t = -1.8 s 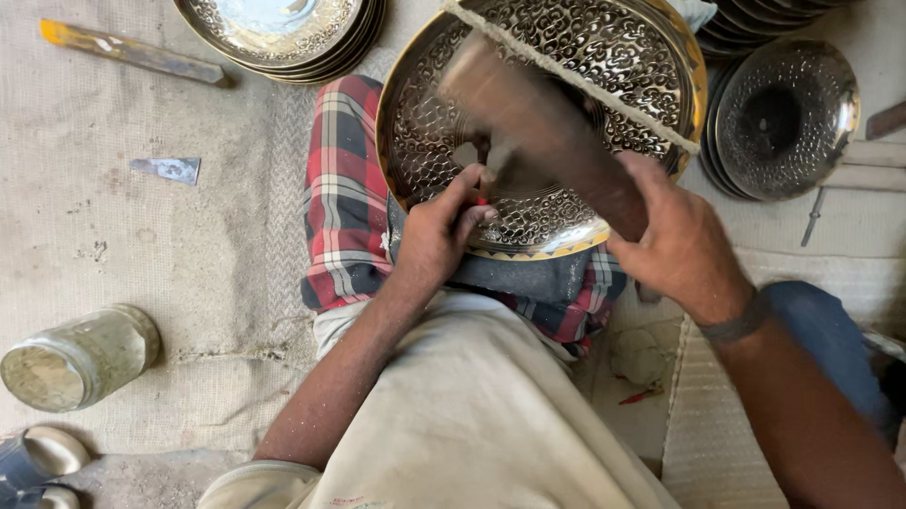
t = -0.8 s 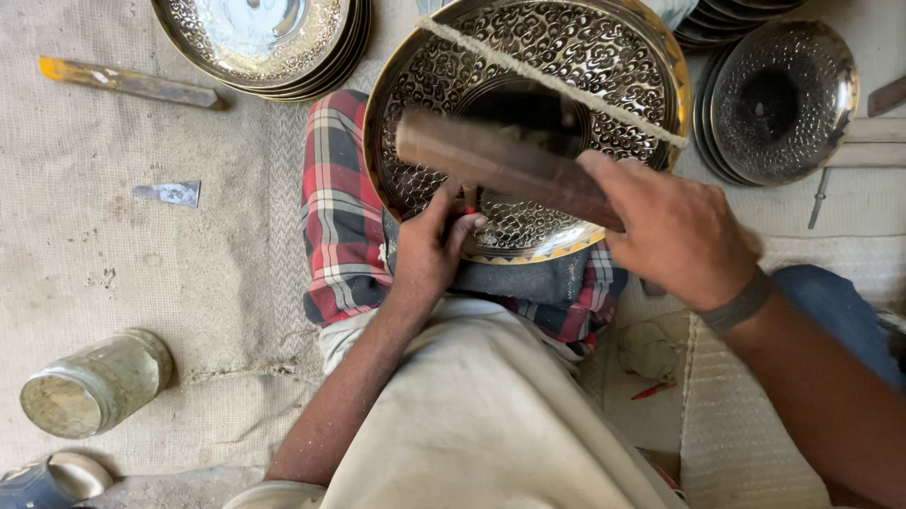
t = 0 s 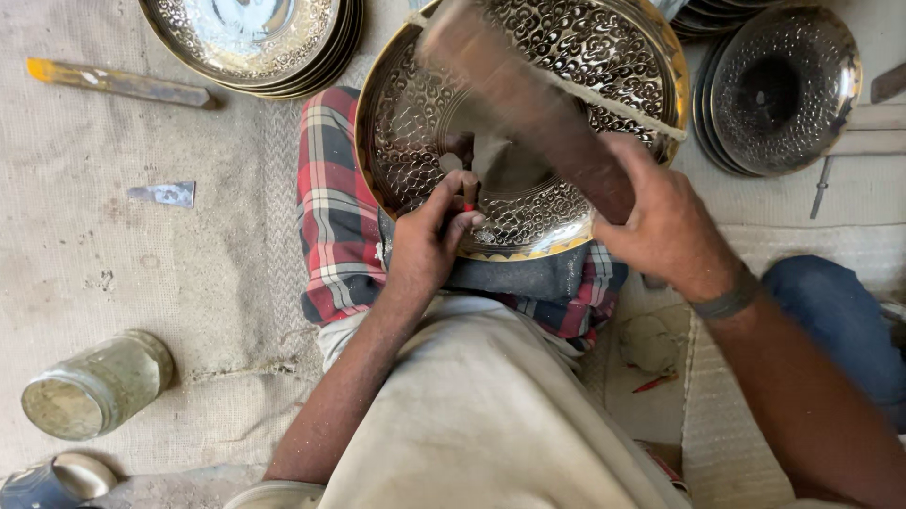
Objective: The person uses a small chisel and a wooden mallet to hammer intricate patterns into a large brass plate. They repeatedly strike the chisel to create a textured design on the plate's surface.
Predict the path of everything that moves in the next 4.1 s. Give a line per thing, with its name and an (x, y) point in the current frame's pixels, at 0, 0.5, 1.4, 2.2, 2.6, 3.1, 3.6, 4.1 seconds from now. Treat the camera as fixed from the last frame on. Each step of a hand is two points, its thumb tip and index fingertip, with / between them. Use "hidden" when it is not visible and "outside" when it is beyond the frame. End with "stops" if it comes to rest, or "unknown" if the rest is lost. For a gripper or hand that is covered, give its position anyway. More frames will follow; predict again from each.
wooden mallet stick: (535, 113) (587, 103) (574, 201) (566, 186) (582, 143) (570, 201) (575, 168) (574, 207)
right hand: (604, 222)/(594, 148) (605, 223)/(610, 140) (637, 267)/(640, 182) (625, 257)/(632, 179) (642, 239)/(639, 157) (642, 249)/(637, 167) (636, 261)/(633, 176) (643, 266)/(641, 184)

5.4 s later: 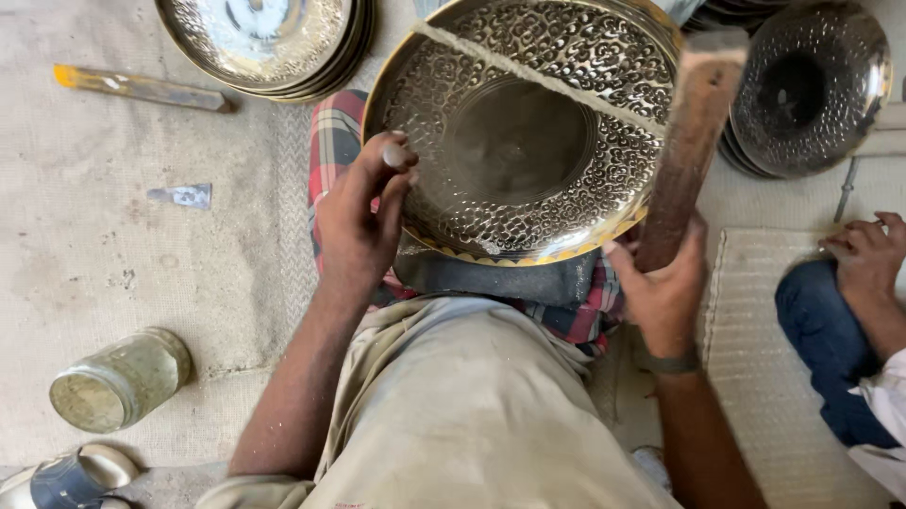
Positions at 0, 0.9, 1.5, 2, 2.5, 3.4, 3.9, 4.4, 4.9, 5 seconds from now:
wooden mallet stick: (685, 163) (683, 229) (682, 212) (679, 237) (669, 219) (703, 264) (734, 245) (629, 250) (698, 253) (626, 259)
small chisel with red band: (395, 158) (508, 192) (536, 200) (537, 200) (535, 205) (545, 214) (544, 211) (544, 217) stops
left hand: (405, 180)/(396, 152) (507, 215)/(519, 165) (526, 224)/(547, 175) (529, 225)/(550, 172) (526, 224)/(556, 176) (531, 236)/(565, 191) (529, 226)/(566, 188) (526, 231)/(566, 196) stops
right hand: (607, 243)/(668, 198) (610, 292)/(644, 266) (671, 280)/(707, 226) (651, 294)/(692, 245) (669, 289)/(700, 245) (639, 296)/(683, 262) (638, 306)/(665, 275) (638, 301)/(668, 266) (637, 307)/(665, 273) (632, 307)/(660, 279)

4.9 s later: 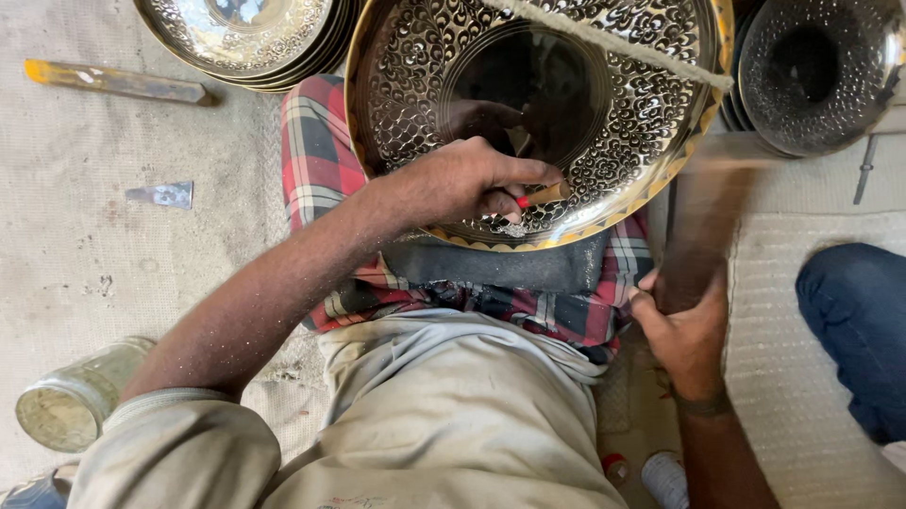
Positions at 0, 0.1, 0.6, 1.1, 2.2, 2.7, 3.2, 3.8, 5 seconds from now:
wooden mallet stick: (702, 233) (627, 243) (676, 240) (689, 248) (623, 229) (705, 222) (651, 231) (632, 213) (668, 207)
small chisel with red band: (537, 198) (535, 198) (534, 198) (535, 203) (527, 191) (528, 190) (528, 188) (528, 183) (530, 175)
left hand: (519, 212)/(561, 173) (519, 214)/(562, 175) (511, 209)/(558, 176) (515, 209)/(560, 183) (514, 207)/(550, 166) (513, 206)/(550, 166) (515, 206)/(554, 161) (515, 201)/(552, 156) (520, 201)/(547, 150)
right hand: (640, 293)/(668, 256) (635, 293)/(663, 262) (628, 299)/(669, 261) (626, 301)/(662, 265) (640, 279)/(669, 242) (635, 286)/(671, 243) (634, 294)/(681, 248) (641, 279)/(673, 233) (654, 256)/(701, 208)

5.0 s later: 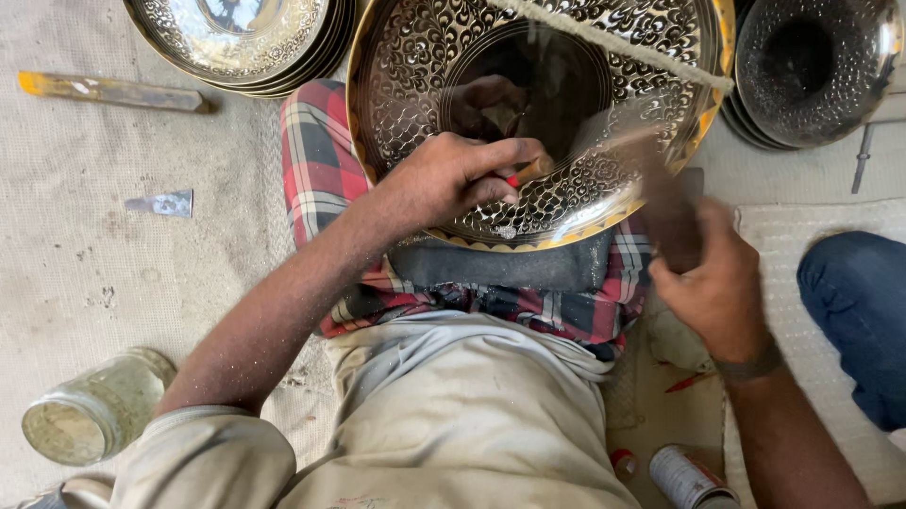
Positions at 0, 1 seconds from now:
wooden mallet stick: (662, 201) (624, 207)
right hand: (651, 251)/(696, 201) (654, 270)/(683, 214)

